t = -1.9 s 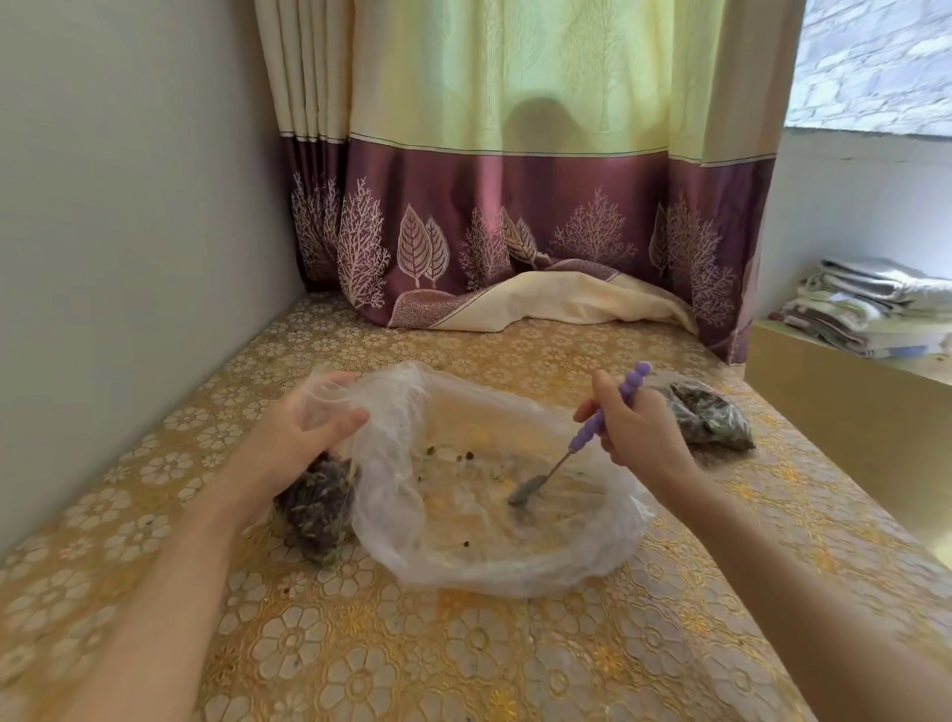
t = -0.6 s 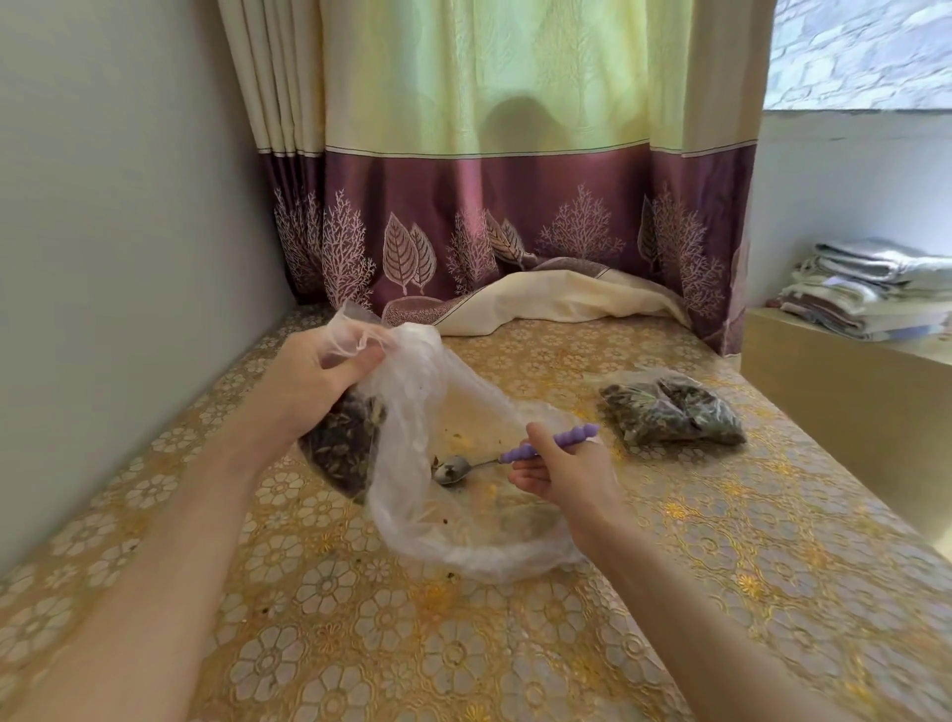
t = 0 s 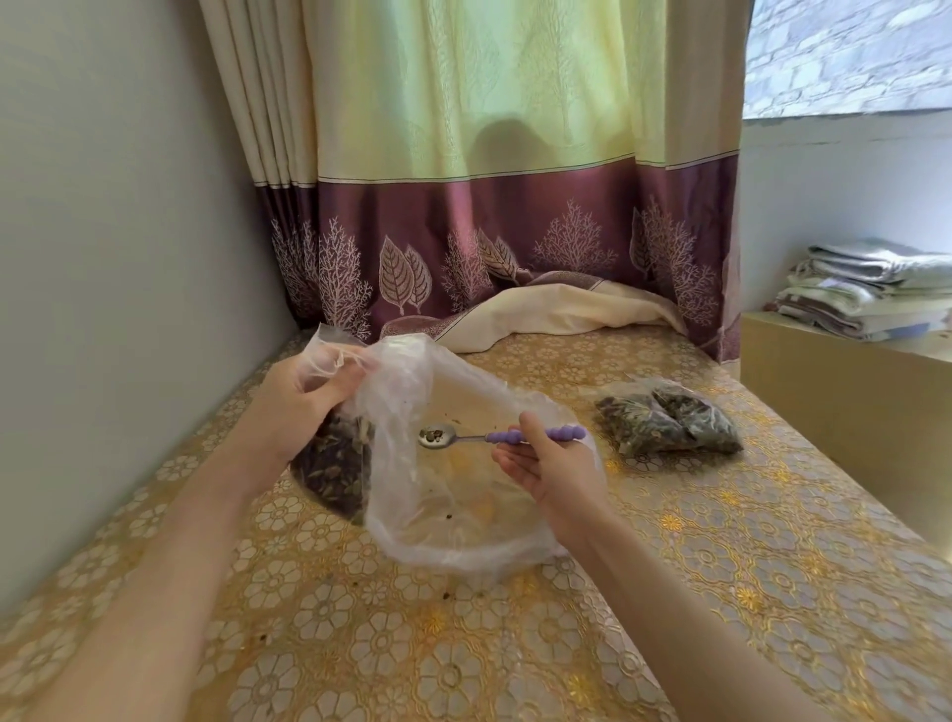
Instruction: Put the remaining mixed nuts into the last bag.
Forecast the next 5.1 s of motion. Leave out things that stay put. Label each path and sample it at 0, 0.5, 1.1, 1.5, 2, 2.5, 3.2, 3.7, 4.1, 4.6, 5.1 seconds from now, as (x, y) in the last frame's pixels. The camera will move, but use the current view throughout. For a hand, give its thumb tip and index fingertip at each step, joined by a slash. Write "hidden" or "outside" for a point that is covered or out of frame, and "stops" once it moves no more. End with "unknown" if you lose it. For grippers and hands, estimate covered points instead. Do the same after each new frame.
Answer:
metal spoon with purple handle: (498, 438) (507, 397) (459, 357) (387, 391) (457, 370) (522, 448) (515, 465) (515, 465) hidden hidden hidden
large translucent plastic bag: (469, 459) (451, 424) (429, 423) stops
zip bag of brown mixed nuts: (333, 454) (350, 454) (352, 510) (352, 514) (348, 515) (382, 496) (433, 521) (452, 540) (450, 539) (447, 537) (466, 544)
left hand: (363, 361)/(384, 357) (338, 374)/(352, 380) (368, 426)/(348, 413) (373, 456)/(363, 429) (366, 469)/(352, 439) (387, 488)/(376, 442) (454, 490)/(433, 491) (447, 474)/(427, 472) (432, 466)/(430, 458) (445, 470)/(439, 458) (446, 479)/(440, 466)
right hand: (518, 417)/(503, 438) (531, 373)/(510, 396) (497, 313)/(464, 357) (416, 368)/(395, 381) (504, 339)/(469, 363) (554, 432)/(541, 455) (440, 531)/(432, 501) (468, 494)/(456, 504) (479, 491)/(480, 504) (467, 493)/(474, 490) (503, 450)/(489, 459)

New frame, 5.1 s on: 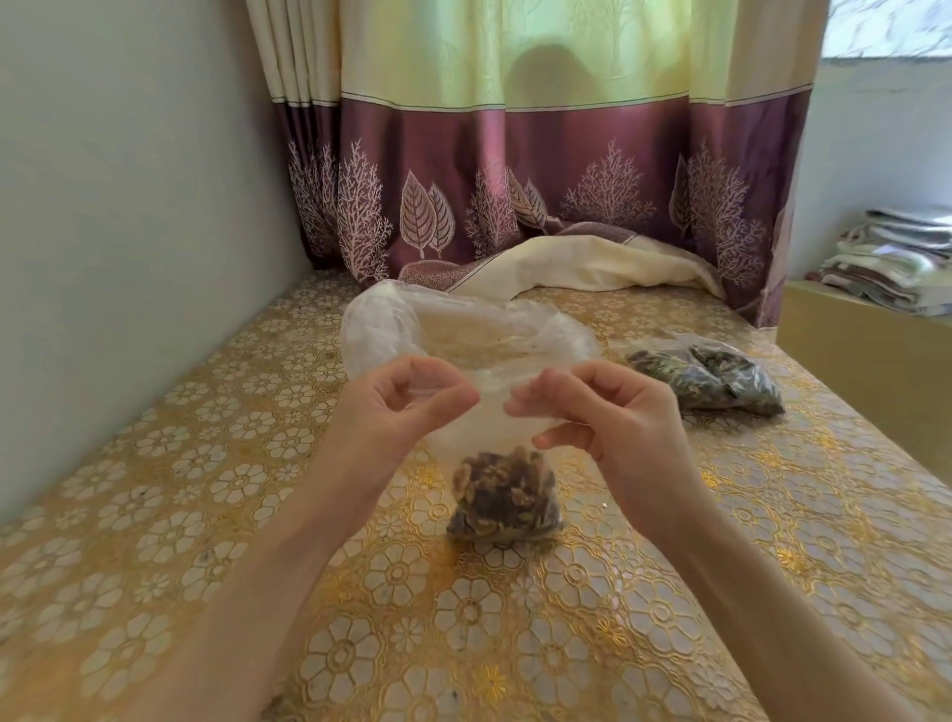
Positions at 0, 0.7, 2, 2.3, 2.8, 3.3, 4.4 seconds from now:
left hand: (486, 399)/(476, 390) (475, 426)/(483, 425) (447, 381)/(470, 386) (450, 377)/(470, 389) (448, 377)/(455, 381) (463, 383)/(473, 383) (476, 399)/(488, 394)
right hand: (548, 375)/(529, 387) (533, 428)/(526, 421) (560, 390)/(538, 379) (564, 380)/(537, 386) (565, 379)/(541, 386) (550, 387)/(542, 388) (530, 395)/(524, 394)

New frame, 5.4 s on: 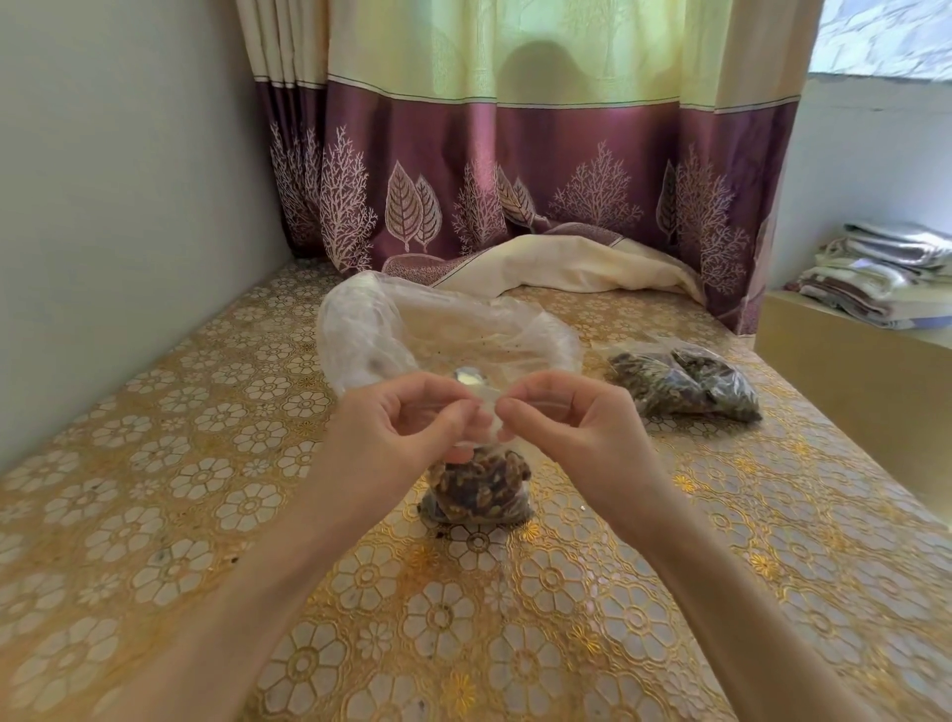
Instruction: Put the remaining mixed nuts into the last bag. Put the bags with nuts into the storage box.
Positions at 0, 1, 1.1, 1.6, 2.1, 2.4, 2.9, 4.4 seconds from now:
zip bag of greenish nuts and seeds: (657, 384) (657, 384) (657, 384) (657, 384) (655, 376) (644, 385) (637, 401) hidden
left hand: (480, 410)/(488, 404) (463, 418)/(470, 417) (452, 409)/(452, 410) (511, 472)/(481, 417) (466, 427)/(458, 419) (450, 412)/(457, 423) (454, 425)/(466, 452) unknown
right hand: (493, 408)/(488, 408) (518, 410)/(519, 420) (526, 399)/(527, 409) (547, 373)/(529, 384) (615, 381)/(646, 352) (611, 393)/(643, 370) (611, 410)/(641, 391) unknown

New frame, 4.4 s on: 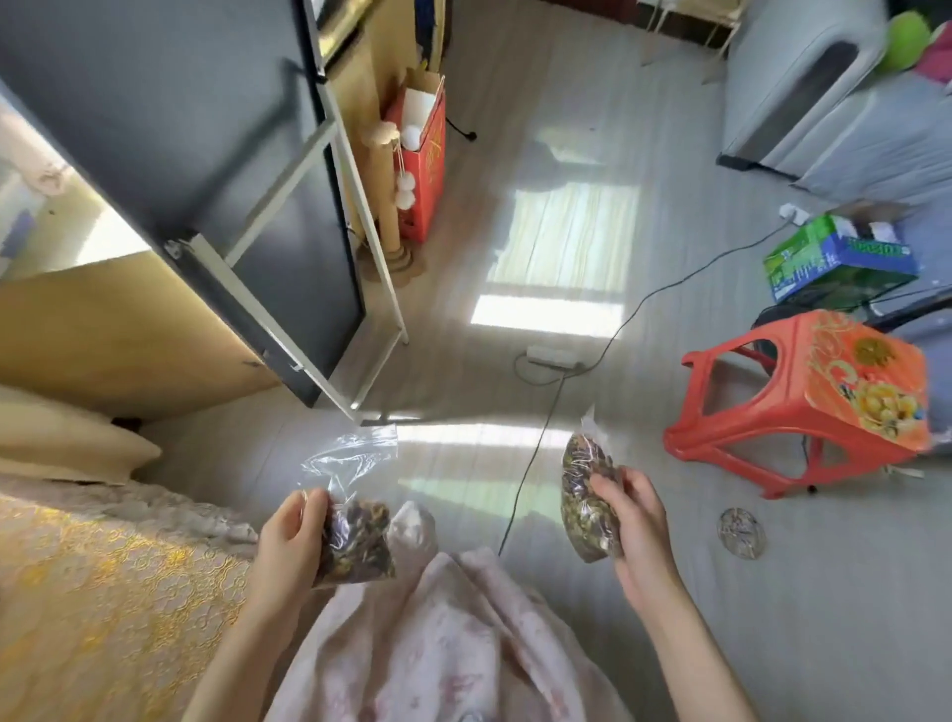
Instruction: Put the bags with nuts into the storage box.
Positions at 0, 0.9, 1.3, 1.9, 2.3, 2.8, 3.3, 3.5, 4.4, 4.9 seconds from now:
zip bag of brown mixed nuts: (351, 521) (480, 211) (518, 175) (533, 94) outside outside outside outside outside outside
zip bag of greenish nuts and seeds: (589, 496) (665, 263) (693, 214) (704, 108) (748, 25) outside outside outside outside outside
left hand: (323, 490)/(320, 528) (482, 148)/(483, 171) (529, 108)/(526, 130) (545, 30)/(540, 49) outside outside outside outside outside outside
right hand: (586, 480)/(596, 480) (670, 235)/(681, 237) (700, 182)/(707, 185) (713, 70)/(718, 74) outside outside outside outside outside outside

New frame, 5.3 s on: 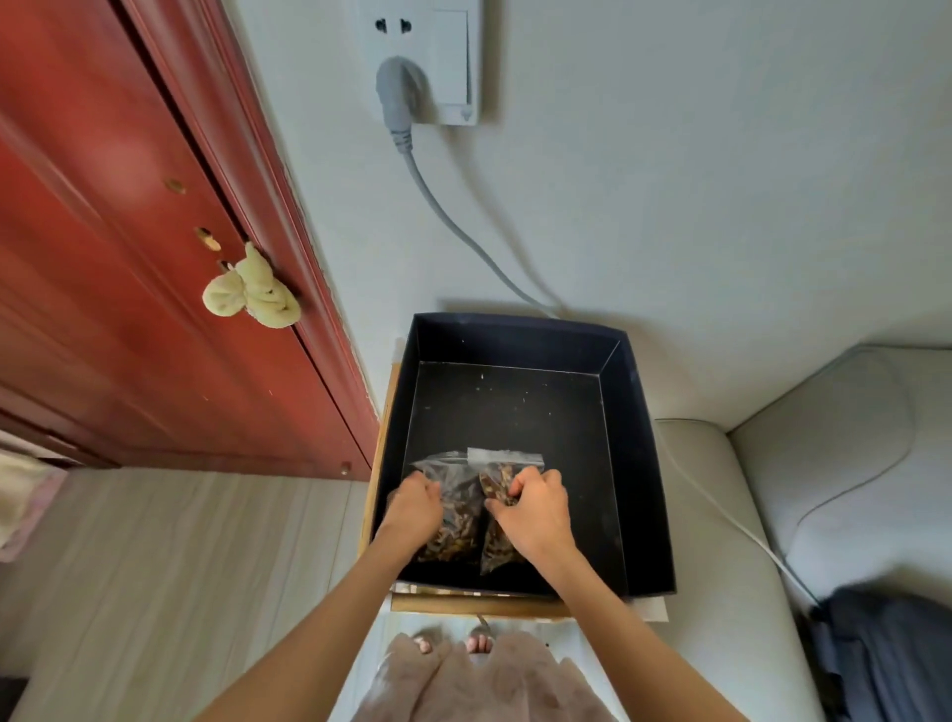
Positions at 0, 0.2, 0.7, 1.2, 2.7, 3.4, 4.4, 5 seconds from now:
left hand: (430, 478)/(429, 490) (437, 477)/(428, 478) (343, 494)/(370, 489) outside unknown
right hand: (487, 496)/(507, 488) (485, 500)/(499, 489) (515, 470)/(504, 478) (382, 508)/(370, 532) outside unknown

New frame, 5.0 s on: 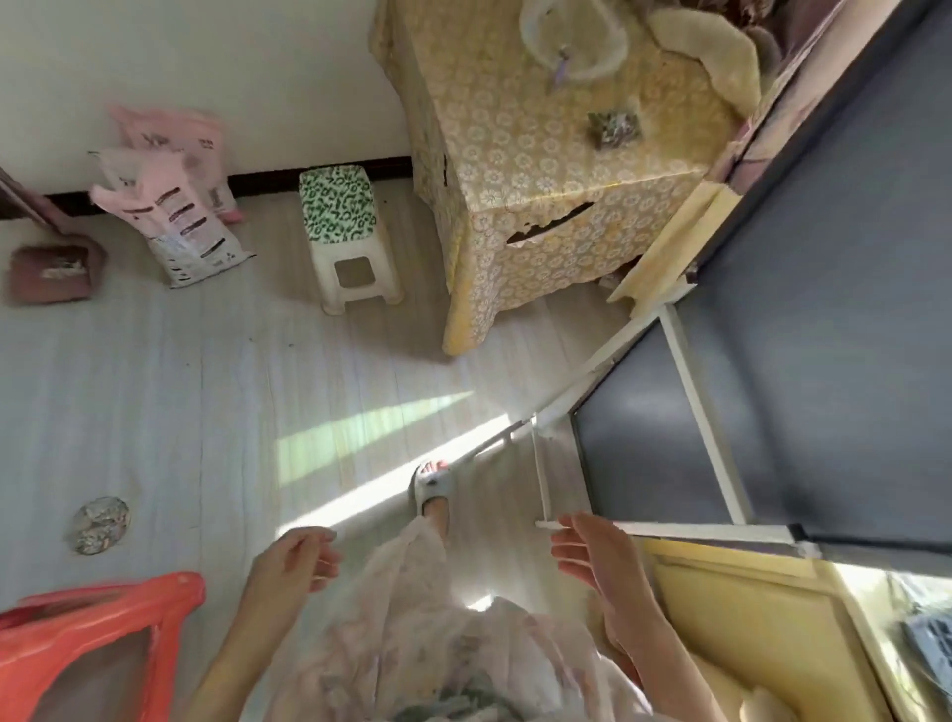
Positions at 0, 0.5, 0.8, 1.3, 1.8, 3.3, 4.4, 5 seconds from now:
zip bag of greenish nuts and seeds: (614, 127) (614, 127) (614, 127) (614, 127) (619, 129) (347, 410) outside outside
left hand: (315, 540)/(335, 544) (402, 244)/(418, 247) (418, 208)/(433, 208) (470, 78)/(482, 81) (473, 75)/(485, 77) (515, 238)/(501, 243) outside outside
right hand: (572, 521)/(556, 529) (553, 296)/(541, 293) (570, 200)/(557, 204) (615, 98)/(613, 123) (602, 117)/(636, 134) (360, 391)/(357, 430) outside outside

